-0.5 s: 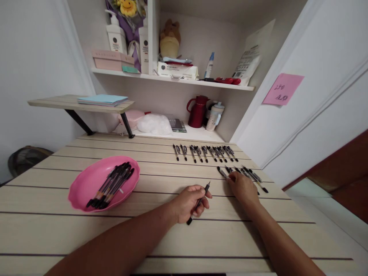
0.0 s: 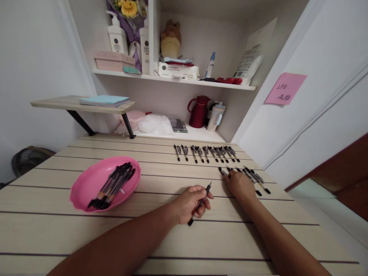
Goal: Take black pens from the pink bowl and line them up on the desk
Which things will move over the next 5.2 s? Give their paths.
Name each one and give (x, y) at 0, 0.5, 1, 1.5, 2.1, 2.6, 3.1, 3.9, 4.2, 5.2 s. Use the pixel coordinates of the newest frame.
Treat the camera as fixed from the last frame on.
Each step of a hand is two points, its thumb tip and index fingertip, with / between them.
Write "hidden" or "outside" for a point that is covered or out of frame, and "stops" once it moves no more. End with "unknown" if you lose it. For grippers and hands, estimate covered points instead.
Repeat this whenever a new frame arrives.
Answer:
black pen: (200, 204) (199, 203) (199, 197) (206, 177) (224, 177) (229, 181) stops
clear and black pen cap: hidden hidden hidden hidden hidden hidden hidden (200, 180) (204, 180) (223, 163)
left hand: (207, 192)/(210, 198) (208, 190)/(210, 198) (202, 184)/(205, 187) (193, 176)/(194, 174) (198, 179)/(200, 179) (198, 174)/(199, 178) (110, 180)/(110, 183) (205, 183)/(201, 188) (209, 186)/(202, 190) (207, 190)/(207, 191)
right hand: (225, 176)/(230, 180) (228, 178)/(233, 181) (219, 179)/(221, 190) (212, 190)/(214, 200) (229, 186)/(234, 191) (194, 184)/(194, 184) (189, 181)/(190, 181) (205, 168)/(195, 171) (204, 167)/(201, 174) (221, 168)/(222, 163)

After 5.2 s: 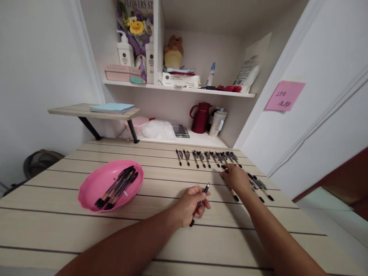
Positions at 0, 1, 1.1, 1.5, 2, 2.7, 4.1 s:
clear and black pen cap: (224, 169) (221, 174) (221, 175) stops
left hand: (207, 194)/(208, 195) (206, 191)/(206, 194) (206, 191)/(205, 194) (203, 187)/(206, 192) (204, 188)/(206, 194) stops
right hand: (223, 173)/(223, 168) (211, 170)/(210, 178) (203, 175)/(205, 184) (207, 176)/(200, 180) (205, 179)/(202, 183) (218, 172)/(215, 169) (218, 181)/(223, 184)

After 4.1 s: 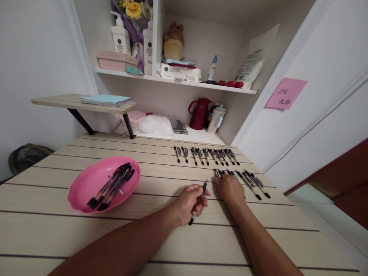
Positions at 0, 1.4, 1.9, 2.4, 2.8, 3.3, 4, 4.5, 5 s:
black pen: (198, 202) (209, 178) (217, 179) (221, 181) stops
black pen: hidden hidden hidden hidden hidden (151, 154) (201, 205) (199, 208) (198, 207)
clear and black pen cap: hidden hidden hidden hidden hidden (158, 148) (210, 183) (214, 167) (211, 170)
left hand: (204, 189)/(207, 194) (192, 179)/(194, 178) (197, 180)/(199, 179) (190, 170)/(190, 167) (115, 179)/(116, 181) (154, 163)/(152, 162) (208, 200)/(208, 199) (206, 198)/(207, 195) (205, 198)/(206, 196)
right hand: (217, 179)/(221, 182) (215, 193)/(216, 200) (222, 189)/(225, 195) (196, 188)/(196, 192) (188, 189)/(189, 191) (193, 183)/(191, 191) (216, 171)/(208, 177) (213, 167)/(216, 172) (205, 167)/(207, 169)

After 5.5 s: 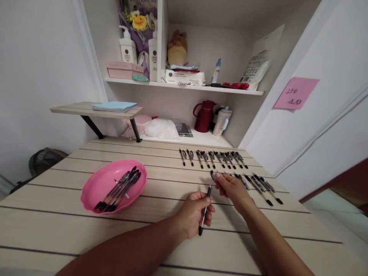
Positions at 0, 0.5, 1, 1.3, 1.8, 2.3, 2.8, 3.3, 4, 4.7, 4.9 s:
black pen: (205, 210) (206, 210) (205, 212) (205, 212) (205, 211) (204, 210) (204, 210) (204, 204) (213, 184) (213, 183) (215, 185)
left hand: (213, 200)/(211, 200) (209, 195)/(212, 201) (209, 196)/(212, 201) (209, 196)/(212, 201) (208, 196)/(212, 201) (207, 195)/(212, 201) (206, 196)/(212, 201) (206, 191)/(206, 193) (200, 186)/(200, 183) stops
right hand: (216, 175)/(217, 185) (213, 182)/(207, 186) (213, 182)/(208, 188) (213, 182)/(208, 186) (225, 173)/(224, 173) (219, 188)/(216, 185) (220, 185)/(221, 188) (219, 189)/(222, 198) (221, 195)/(223, 202) (216, 195)/(219, 201) (206, 201)/(207, 207)

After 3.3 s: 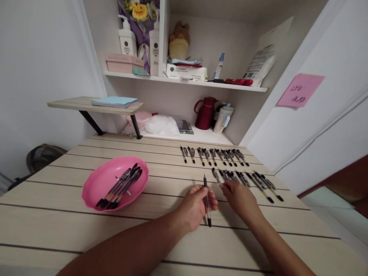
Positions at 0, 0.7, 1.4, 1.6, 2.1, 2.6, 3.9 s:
black pen: (207, 201) (215, 181) (215, 180) (217, 183) stops
left hand: (209, 189)/(209, 190) (203, 183)/(202, 180) (207, 187)/(205, 183) (205, 185)/(204, 181) (163, 161)/(164, 152) (125, 179)/(123, 181) (196, 189)/(199, 188)
right hand: (221, 186)/(223, 195) (223, 192)/(224, 199) (218, 192)/(221, 198) (209, 198)/(209, 204) (201, 203)/(201, 205) (200, 204)/(199, 205) (201, 165)/(196, 169)

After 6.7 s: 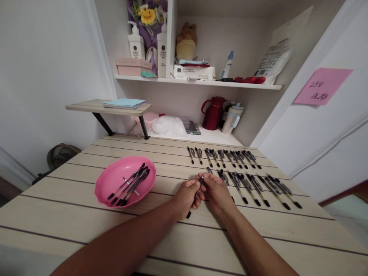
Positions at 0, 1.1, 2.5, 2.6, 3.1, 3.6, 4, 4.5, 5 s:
black pen: (195, 199) (195, 199) (196, 198) (195, 198) (195, 198) (195, 191) (194, 184) (210, 179) (211, 178)
left hand: (201, 180)/(204, 189) (202, 183)/(205, 192) (202, 184)/(204, 191) (202, 183)/(204, 191) (201, 184)/(205, 191) (197, 177)/(198, 180) (194, 174)/(194, 176) (196, 175)/(197, 176) (198, 177)/(199, 178)
right hand: (204, 174)/(201, 178) (212, 170)/(211, 171) (211, 178)/(216, 181) (211, 177)/(216, 180) (214, 178)/(218, 181) (213, 183)/(212, 191) (198, 198)/(199, 207) (214, 188)/(216, 194) (209, 191)/(213, 196)

